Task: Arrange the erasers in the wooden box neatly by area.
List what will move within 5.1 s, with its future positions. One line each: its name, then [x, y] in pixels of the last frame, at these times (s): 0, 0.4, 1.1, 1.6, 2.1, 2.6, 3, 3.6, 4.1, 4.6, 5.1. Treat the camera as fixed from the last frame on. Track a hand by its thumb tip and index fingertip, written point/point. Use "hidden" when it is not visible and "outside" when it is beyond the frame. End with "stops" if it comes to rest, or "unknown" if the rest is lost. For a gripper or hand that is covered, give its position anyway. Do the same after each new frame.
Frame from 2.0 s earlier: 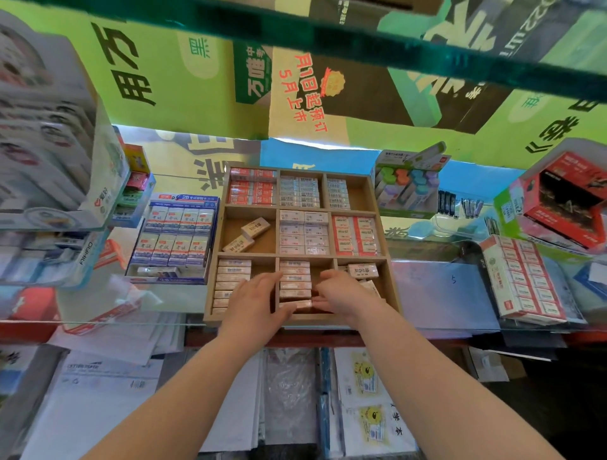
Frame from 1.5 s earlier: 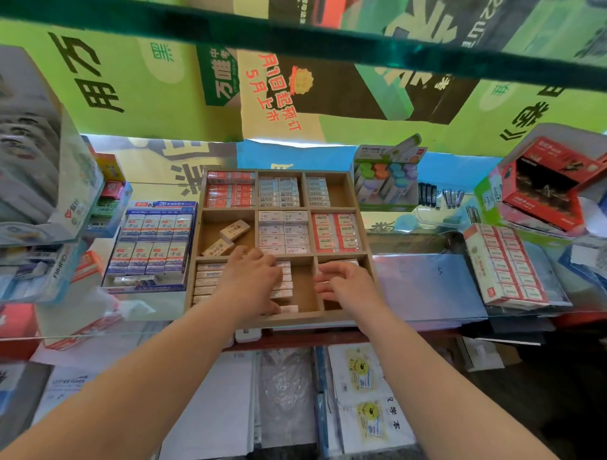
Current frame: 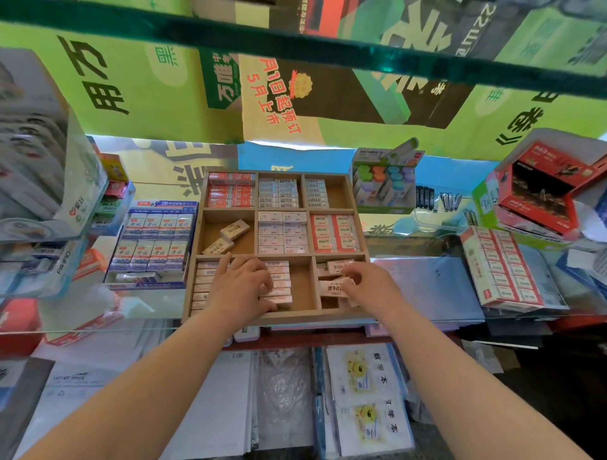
white eraser in paper sleeve: [334, 287] [328, 294] [312, 293] [301, 293] [280, 302] [282, 309] [274, 315] [276, 310] stops
cream eraser with printed sleeve: [235, 230] [235, 230] [235, 230] [235, 230] [235, 230] [235, 230] [235, 230] [235, 230] [235, 230] [238, 227] [247, 220]
left hand: [279, 300]/[275, 282] [274, 293]/[274, 279] [275, 300]/[279, 290] [267, 298]/[276, 287] [265, 296]/[276, 287] [266, 306]/[265, 272] [264, 314]/[259, 268] [265, 313]/[260, 268] [264, 307]/[256, 266] [241, 233]/[238, 213] [247, 216]/[245, 215]
right hand: [342, 280]/[337, 268] [326, 288]/[325, 284] [309, 281]/[292, 277] [304, 287]/[299, 284] [287, 294]/[295, 294] [305, 292]/[297, 272] [291, 293]/[275, 287] [285, 283]/[273, 273] [295, 269]/[284, 252] [313, 284]/[309, 260] [314, 284]/[309, 260]

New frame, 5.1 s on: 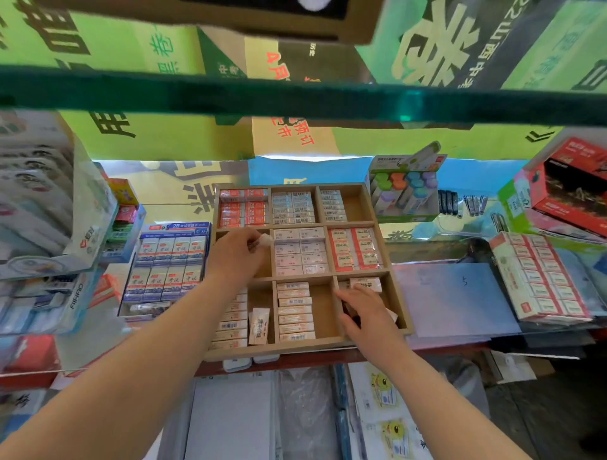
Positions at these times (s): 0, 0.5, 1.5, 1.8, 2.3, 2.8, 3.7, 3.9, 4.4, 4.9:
cream eraser with printed sleeve: [263, 241] [319, 303] [324, 321] [323, 321] [323, 321] [323, 321] hidden hidden hidden hidden
cream eraser with printed sleeve: [234, 269] [234, 269] [234, 269] [253, 274] [287, 283] [328, 293] [324, 312] [321, 316] stops
left hand: [263, 237]/[261, 236] [322, 293]/[317, 273] [324, 308]/[325, 296] [273, 262]/[274, 257] [248, 258]/[248, 251] [340, 282]/[334, 280] [339, 310]/[326, 299] [339, 315]/[326, 293] [299, 333]/[287, 290] [270, 308]/[269, 281]
right hand: [339, 307]/[331, 281] [359, 311]/[350, 294] [356, 317]/[344, 301] [344, 310]/[338, 294] [351, 306]/[340, 293] [359, 300]/[346, 294] [362, 301]/[348, 298] [355, 305]/[344, 294] [329, 310]/[326, 289] [333, 305]/[326, 294]

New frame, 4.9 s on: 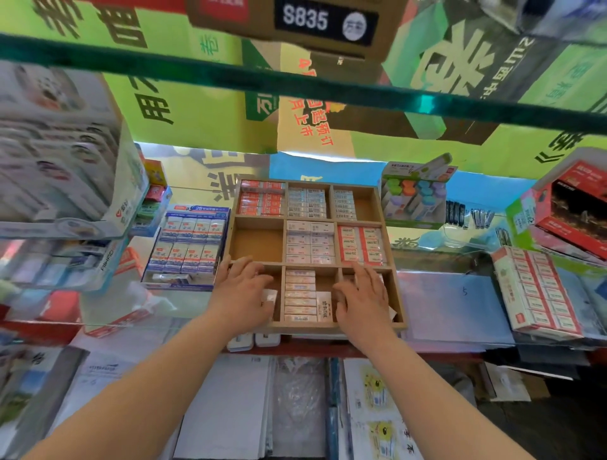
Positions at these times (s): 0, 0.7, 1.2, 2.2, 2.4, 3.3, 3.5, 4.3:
white eraser with black lettering: [391, 313] [377, 305] [373, 304] [361, 308] [358, 307] [365, 312] [366, 315] [367, 320]
left hand: [277, 289]/[278, 266] [283, 284]/[281, 275] [358, 303]/[358, 292] [359, 299]/[361, 285] [354, 303]/[358, 291] [366, 303]/[368, 291] [363, 303]/[368, 295] [373, 300]/[371, 282]
right hand: [335, 294]/[330, 283] [381, 294]/[373, 279] [372, 303]/[375, 294] [382, 297]/[371, 291] [378, 300]/[371, 290] [380, 289]/[371, 289] [378, 293]/[371, 295] [372, 281]/[374, 276]

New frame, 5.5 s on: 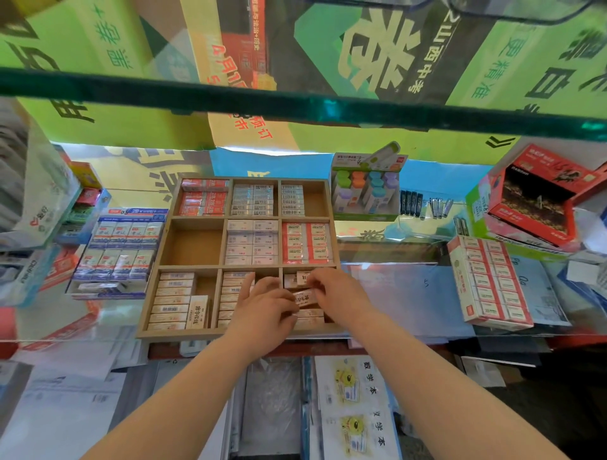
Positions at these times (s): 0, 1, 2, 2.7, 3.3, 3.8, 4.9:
white eraser with black lettering: [304, 298] [296, 301] [319, 306] [321, 300] [325, 304] [306, 304] [300, 303]
white eraser with black lettering: [305, 278] hidden [319, 281] [348, 278] [353, 285] [349, 289] [299, 296]
left hand: [300, 307]/[304, 298] [284, 308]/[290, 288] [314, 286]/[315, 282] [317, 291]/[320, 282] [335, 304]/[332, 292] [314, 299]/[313, 293] [293, 306]/[298, 283]
right hand: [311, 283]/[303, 285] [297, 293]/[293, 279] [325, 283]/[319, 280] [353, 278]/[347, 271] [360, 283]/[354, 277] [358, 289]/[351, 278] [312, 283]/[306, 280]

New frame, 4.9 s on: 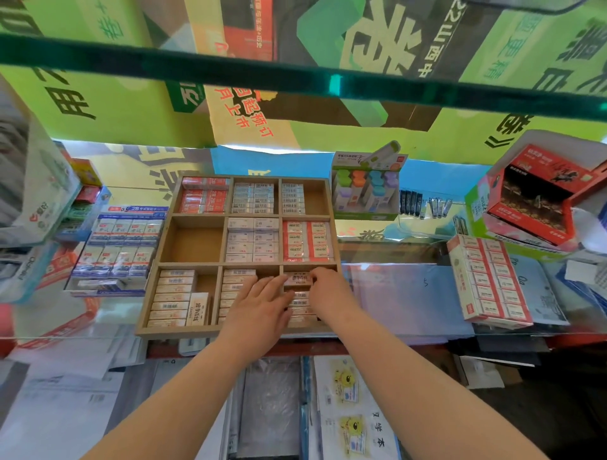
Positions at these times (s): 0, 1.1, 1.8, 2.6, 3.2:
white eraser with black lettering: [298, 279] [293, 260] [301, 287] stops
left hand: [294, 303]/[298, 280] [289, 266]/[288, 240] [305, 276]/[311, 269] [280, 307]/[285, 277] [286, 310]/[286, 276]
right hand: [312, 281]/[306, 278] [296, 267]/[297, 258] [333, 276]/[325, 263] [311, 293]/[301, 297] [313, 291]/[302, 291]

